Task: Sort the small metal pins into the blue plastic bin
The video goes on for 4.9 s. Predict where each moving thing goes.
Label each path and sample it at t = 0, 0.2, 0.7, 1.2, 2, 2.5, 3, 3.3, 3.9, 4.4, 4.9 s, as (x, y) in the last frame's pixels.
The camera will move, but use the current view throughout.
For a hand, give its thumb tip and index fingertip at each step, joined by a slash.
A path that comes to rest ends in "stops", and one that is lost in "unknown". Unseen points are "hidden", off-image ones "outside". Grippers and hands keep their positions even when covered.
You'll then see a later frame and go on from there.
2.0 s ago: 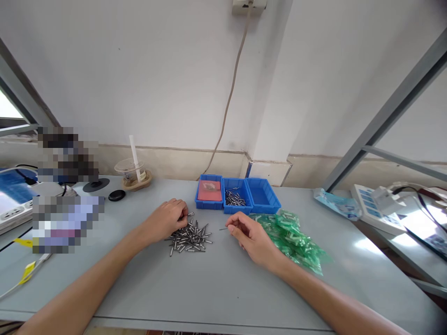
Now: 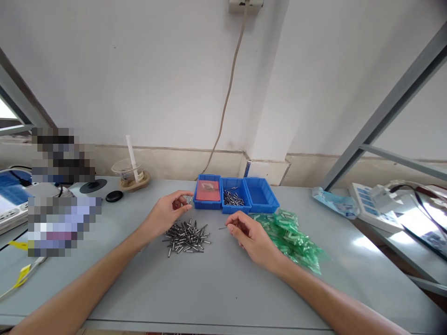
small metal pin: (223, 228) (223, 228) (223, 228) (223, 229) (224, 227) (229, 219) stops
left hand: (192, 205)/(193, 197) (192, 204)/(194, 195) (193, 203)/(192, 199) (193, 204)/(188, 206) (190, 197)/(185, 201) (194, 204)/(188, 203) (193, 203)/(186, 205) (192, 201)/(184, 203) (190, 203)/(184, 208) (192, 201)/(191, 204) (189, 199)/(192, 200)
right hand: (230, 225)/(228, 229) (230, 225)/(228, 229) (229, 225)/(228, 229) (229, 224)/(228, 229) (231, 223)/(229, 228) (237, 218)/(229, 219) (236, 217)/(235, 218) (236, 217)/(236, 217) (236, 218)/(235, 219) stops

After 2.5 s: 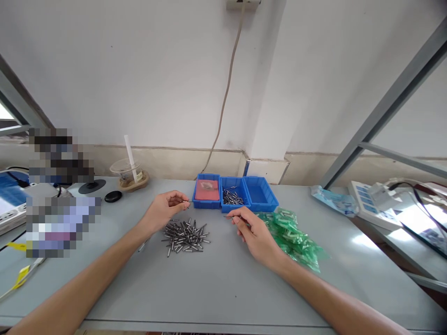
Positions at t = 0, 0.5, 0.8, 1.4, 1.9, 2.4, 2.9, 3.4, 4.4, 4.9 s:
small metal pin: (228, 218) (233, 214) (233, 214) (232, 214) (231, 215) (230, 215) (232, 215) (235, 215) (237, 222) (233, 214)
left hand: (193, 204)/(187, 203) (192, 203)/(185, 204) (191, 201)/(183, 202) (189, 203)/(183, 208) (191, 200)/(190, 204) (188, 198)/(191, 200) (187, 197)/(188, 198) (185, 200)/(184, 201) (182, 202)/(184, 203) (182, 203)/(184, 203)
right hand: (236, 217)/(228, 218) (235, 216)/(234, 217) (235, 216)/(235, 217) (234, 217)/(234, 218) (233, 217)/(232, 219) (233, 217)/(230, 218) (234, 216)/(234, 218) (234, 215)/(236, 213) (237, 211)/(236, 220) (233, 217)/(237, 221)

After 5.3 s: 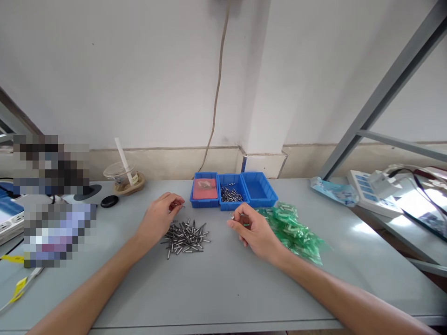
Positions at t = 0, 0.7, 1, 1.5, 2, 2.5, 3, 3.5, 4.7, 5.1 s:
small metal pin: (233, 218) (231, 211) (231, 215) (226, 217) (235, 204) (236, 203) (237, 202) hidden hidden hidden
small metal pin: (183, 206) (183, 207) (184, 208) (184, 209) hidden hidden hidden hidden (208, 227) (207, 229)
left hand: (181, 204)/(183, 205) (180, 210)/(185, 211) (180, 211)/(185, 212) (181, 211)/(184, 213) (183, 213)/(186, 216) (185, 214)/(188, 218) (187, 213)/(190, 217) (193, 213)/(196, 214) (209, 229)/(206, 225) (209, 232)/(207, 227)
right hand: (229, 220)/(238, 223) (234, 213)/(229, 220) (235, 213)/(231, 215) (231, 221)/(233, 223) (237, 204)/(239, 216) (236, 205)/(237, 214) (239, 203)/(237, 210) (236, 207)/(230, 205) (218, 238)/(210, 232) (219, 238)/(211, 231)

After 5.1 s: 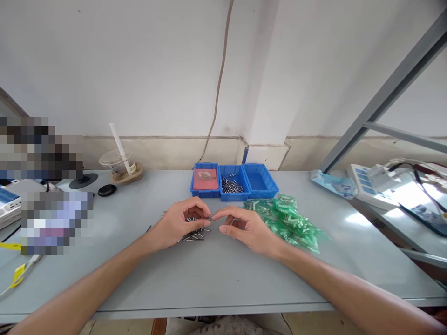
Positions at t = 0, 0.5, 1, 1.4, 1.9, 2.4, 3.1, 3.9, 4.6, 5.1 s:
small metal pin: (209, 219) (214, 220) (215, 223) (220, 218) (229, 207) (230, 209) (233, 205) (236, 199) (229, 203) (233, 202)
pile of metal pins: (190, 230) (190, 230) (190, 230) (190, 230) (190, 230) (190, 230) (197, 233) (209, 223) (207, 219) (205, 218)
left hand: (211, 222)/(208, 217) (214, 226)/(210, 221) (213, 224)/(211, 222) (208, 217)/(209, 220) (194, 207)/(201, 205) (187, 212)/(193, 199) (212, 248)/(211, 211) (222, 230)/(225, 219) (219, 225)/(219, 218) (215, 222)/(218, 217)
right hand: (221, 227)/(213, 220) (220, 222)/(217, 222) (221, 222)/(220, 222) (226, 217)/(227, 221) (235, 201)/(241, 212) (238, 208)/(242, 212) (240, 204)/(243, 207) (241, 199)/(246, 204) (234, 203)/(240, 205) (237, 200)/(232, 203)

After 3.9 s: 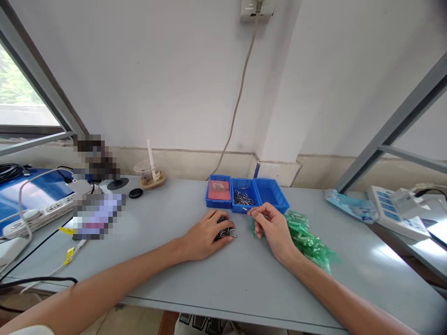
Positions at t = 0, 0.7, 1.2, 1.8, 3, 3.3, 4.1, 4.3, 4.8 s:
left hand: (232, 239)/(235, 229) (230, 235)/(229, 228) (226, 231)/(229, 227) (227, 232)/(230, 226) (226, 232)/(226, 230) (225, 232)/(225, 230) (224, 230)/(226, 229) (224, 230)/(227, 229) (223, 230)/(229, 225)
right hand: (251, 211)/(256, 217) (244, 214)/(250, 217) (247, 212)/(243, 215) (249, 207)/(247, 209) (243, 212)/(241, 216) (237, 211)/(240, 217) (243, 211)/(243, 215) (240, 215)/(245, 219) (243, 209)/(247, 223)

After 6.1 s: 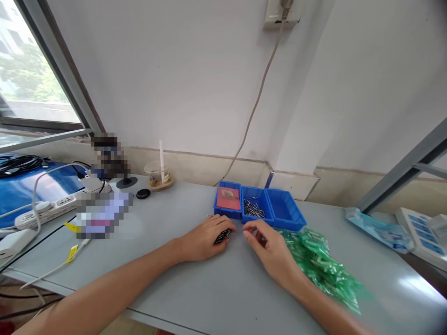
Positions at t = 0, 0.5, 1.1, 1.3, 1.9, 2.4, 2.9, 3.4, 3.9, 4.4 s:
small metal pin: hidden (233, 234) (237, 241) (237, 240) (240, 237) (249, 234) (254, 239) (255, 233) (256, 226) (255, 225)
left hand: (227, 240)/(238, 233) (228, 238)/(231, 235) (232, 242)/(232, 240) (233, 243)/(231, 240) (233, 242)/(232, 242) (233, 251)/(235, 243) (234, 268)/(238, 236) (233, 252)/(234, 237) (229, 243)/(230, 240) (228, 242)/(231, 239)
right hand: (246, 232)/(244, 231) (242, 246)/(236, 237) (244, 242)/(242, 248) (245, 240)/(243, 246) (245, 236)/(245, 242) (254, 230)/(258, 237) (256, 225)/(257, 233) (257, 225)/(255, 229) stops

